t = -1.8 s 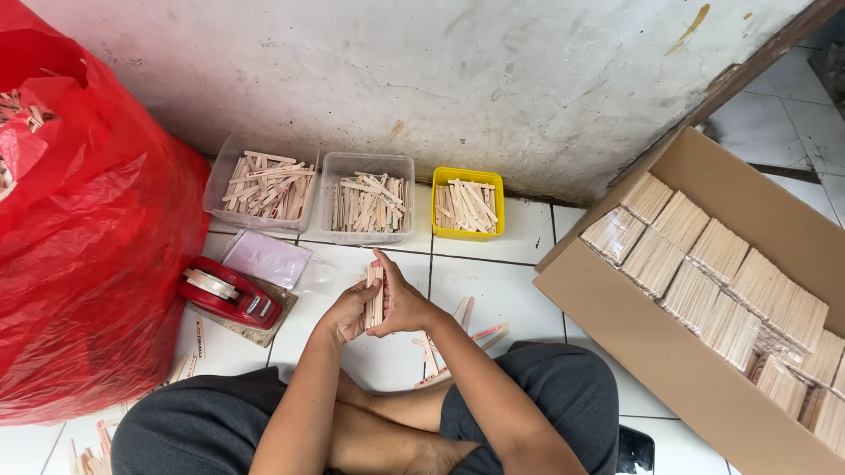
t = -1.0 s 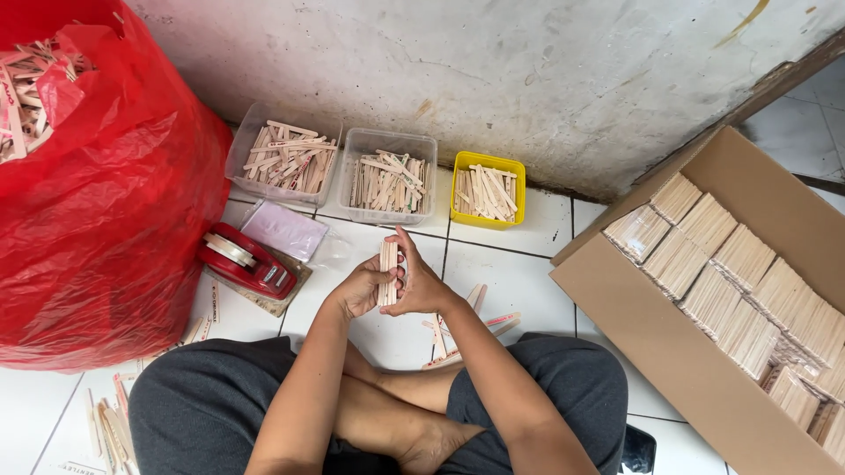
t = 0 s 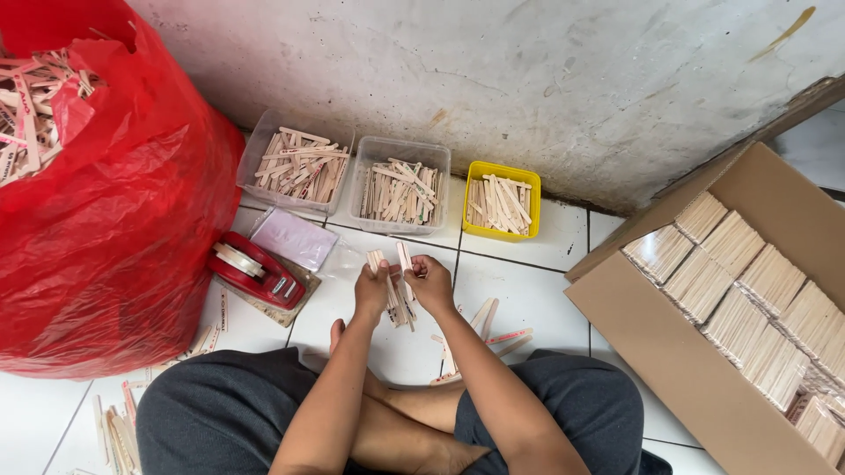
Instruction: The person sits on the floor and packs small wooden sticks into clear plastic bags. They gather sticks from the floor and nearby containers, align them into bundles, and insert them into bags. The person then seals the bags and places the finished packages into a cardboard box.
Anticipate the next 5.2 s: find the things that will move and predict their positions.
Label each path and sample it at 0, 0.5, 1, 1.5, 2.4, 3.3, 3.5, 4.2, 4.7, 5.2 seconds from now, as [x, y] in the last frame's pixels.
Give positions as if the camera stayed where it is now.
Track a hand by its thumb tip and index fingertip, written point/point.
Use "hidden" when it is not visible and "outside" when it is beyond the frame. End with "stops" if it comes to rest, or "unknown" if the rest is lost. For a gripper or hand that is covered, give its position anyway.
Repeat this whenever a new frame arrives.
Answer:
bundle of wooden sticks: [382, 274] [395, 268] [396, 266] [398, 267] [399, 270] [398, 273] [402, 281] [403, 280] [395, 262] [407, 279]
left hand: [385, 259]/[387, 266] [403, 258]/[401, 261] [402, 257]/[405, 257] [402, 257]/[404, 257] [404, 263]/[404, 259] [412, 263]/[409, 259] [419, 269]/[417, 266] [420, 273]/[416, 266] [414, 263]/[406, 254] [421, 268]/[419, 265]
right hand: [408, 274]/[410, 264] [407, 272]/[404, 262] [407, 268]/[408, 258] [408, 271]/[413, 257] [406, 270]/[408, 263] [406, 281]/[408, 251] [399, 332]/[410, 237] [396, 325]/[418, 230] [393, 289]/[398, 268] [415, 261]/[415, 248]

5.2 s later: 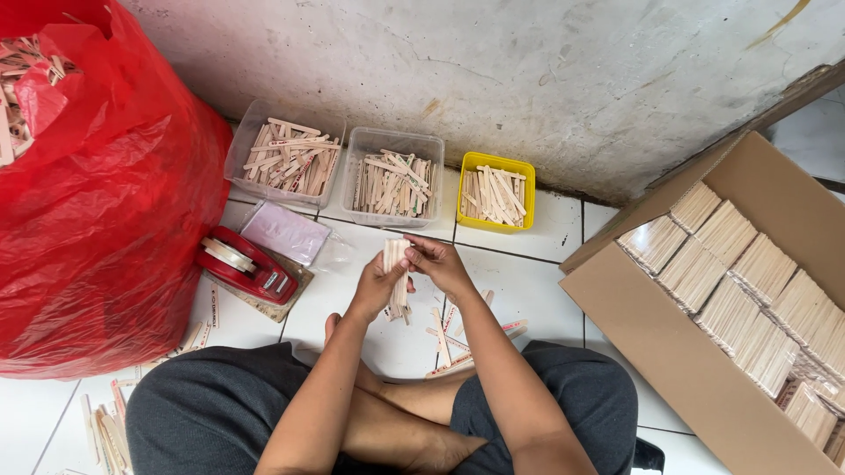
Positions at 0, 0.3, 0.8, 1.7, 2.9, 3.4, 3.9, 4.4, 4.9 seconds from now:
bundle of wooden sticks: [396, 269] [400, 274] [405, 281] [241, 219] [356, 252] [229, 222] [231, 221] [308, 227] [350, 233]
clear plastic bag: hidden hidden hidden [295, 230] [395, 255] [378, 257] [300, 225] [343, 220] [390, 236]
left hand: [411, 258]/[409, 255] [417, 268]/[414, 266] [422, 274]/[421, 275] [257, 195]/[255, 206] [380, 252]/[371, 251] [242, 197]/[236, 206] [240, 193]/[238, 202] [322, 202]/[321, 207] [364, 210]/[368, 214]
right hand: [404, 251]/[405, 238] [404, 251]/[404, 245] [402, 254]/[401, 243] [323, 250]/[312, 244] [394, 207]/[401, 221] [418, 226]/[412, 234] [327, 220]/[331, 222] [351, 217]/[350, 221] [409, 234]/[410, 240]

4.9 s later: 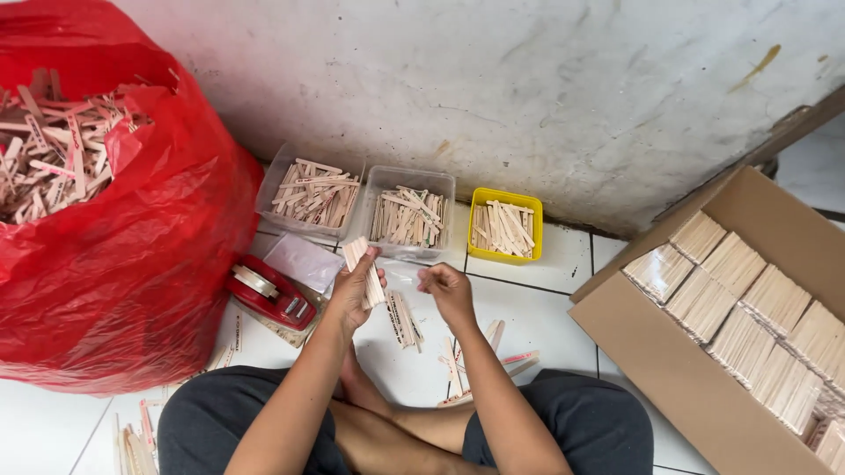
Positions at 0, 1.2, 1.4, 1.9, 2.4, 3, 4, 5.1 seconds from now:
bundle of wooden sticks: [363, 270] [432, 274] [442, 277] [436, 272] [439, 273] [484, 260] [472, 265] [457, 271]
clear plastic bag: [400, 273] [430, 241] [437, 246] [438, 245] [440, 248] [415, 245] [418, 255] [410, 252]
left hand: [376, 249]/[379, 253] [431, 247]/[425, 251] [441, 252]/[435, 259] [438, 246]/[431, 254] [435, 248]/[435, 254] [405, 246]/[391, 239] [400, 253]/[400, 257] [401, 261]/[390, 257]
right hand: [418, 271]/[419, 277] [448, 271]/[453, 261] [456, 267]/[461, 271] [444, 267]/[451, 263] [444, 268]/[452, 268] [495, 255]/[501, 260] [479, 273]/[490, 279] [465, 277]/[479, 280]

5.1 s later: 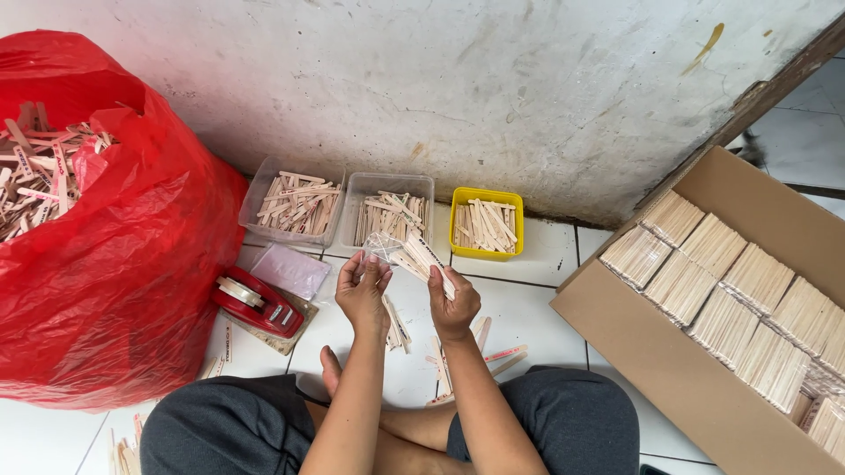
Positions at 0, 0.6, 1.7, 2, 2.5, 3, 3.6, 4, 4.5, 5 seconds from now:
bundle of wooden sticks: [425, 263] [425, 259] [429, 263] [424, 262] [432, 258] [416, 258] [399, 265] [385, 265] [376, 254] [377, 252]
clear plastic bag: [382, 248] [377, 252] [378, 237] [387, 242] [389, 234] [399, 245] [393, 252] [385, 259] [380, 252] [381, 252]
left hand: [372, 257]/[362, 254] [367, 257]/[354, 257] [398, 257]/[339, 247] [416, 263]/[351, 242] [390, 244]/[399, 239] [416, 257]/[423, 261] [394, 245]/[398, 242] [397, 247]/[401, 247] stops
right hand: [434, 269]/[447, 271] [437, 269]/[448, 274] [437, 266]/[449, 268] [435, 264]/[446, 264] [445, 255]/[454, 256] [455, 256]/[439, 258] [419, 264]/[415, 264] [403, 301]/[401, 264] [390, 284]/[395, 261] [399, 272]/[402, 266]

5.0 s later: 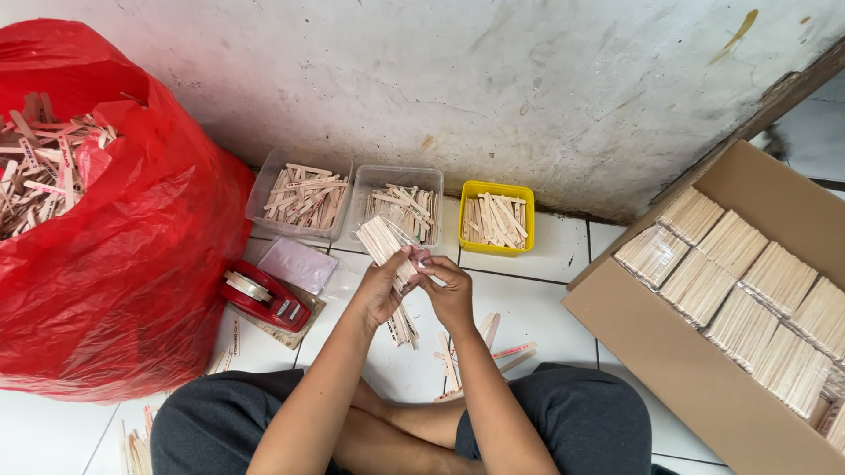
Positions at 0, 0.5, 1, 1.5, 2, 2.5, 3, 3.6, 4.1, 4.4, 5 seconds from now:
bundle of wooden sticks: [388, 252] [382, 250] [355, 258] [354, 283] [329, 283] [327, 284] [329, 289] stops
clear plastic bag: [392, 252] [387, 251] [359, 255] [358, 285] [333, 285] [331, 286] [335, 291] stops
left hand: [414, 245]/[417, 250] [405, 245]/[411, 249] [382, 252]/[384, 253] [376, 277]/[372, 276] [347, 270]/[342, 280] [345, 271]/[341, 278] [347, 276]/[344, 279] stops
right hand: [410, 272]/[413, 266] [397, 285]/[405, 262] [387, 283]/[391, 283] [380, 294]/[387, 286] [397, 307]/[407, 303] [412, 310]/[414, 299] [424, 299]/[425, 284] [419, 301]/[423, 296] [421, 290]/[419, 288] [408, 304]/[411, 291] [412, 303]/[412, 294]

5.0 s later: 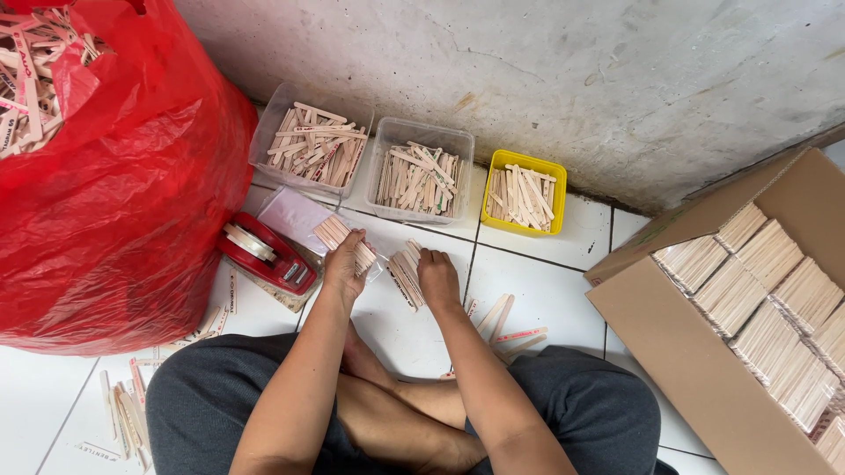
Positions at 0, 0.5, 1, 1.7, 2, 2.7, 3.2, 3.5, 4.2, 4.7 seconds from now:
flat wooden stick: hidden hidden hidden hidden hidden [425, 246] [441, 242] [447, 251] [397, 265] [396, 254]
right hand: [422, 261]/[423, 253] [423, 260]/[421, 250] [416, 265]/[419, 252] [415, 268]/[416, 251] [417, 265]/[417, 250] [424, 246]/[418, 235] [438, 248]/[428, 243] [462, 232]/[443, 263] [402, 273]/[404, 278] [406, 266]/[407, 276]

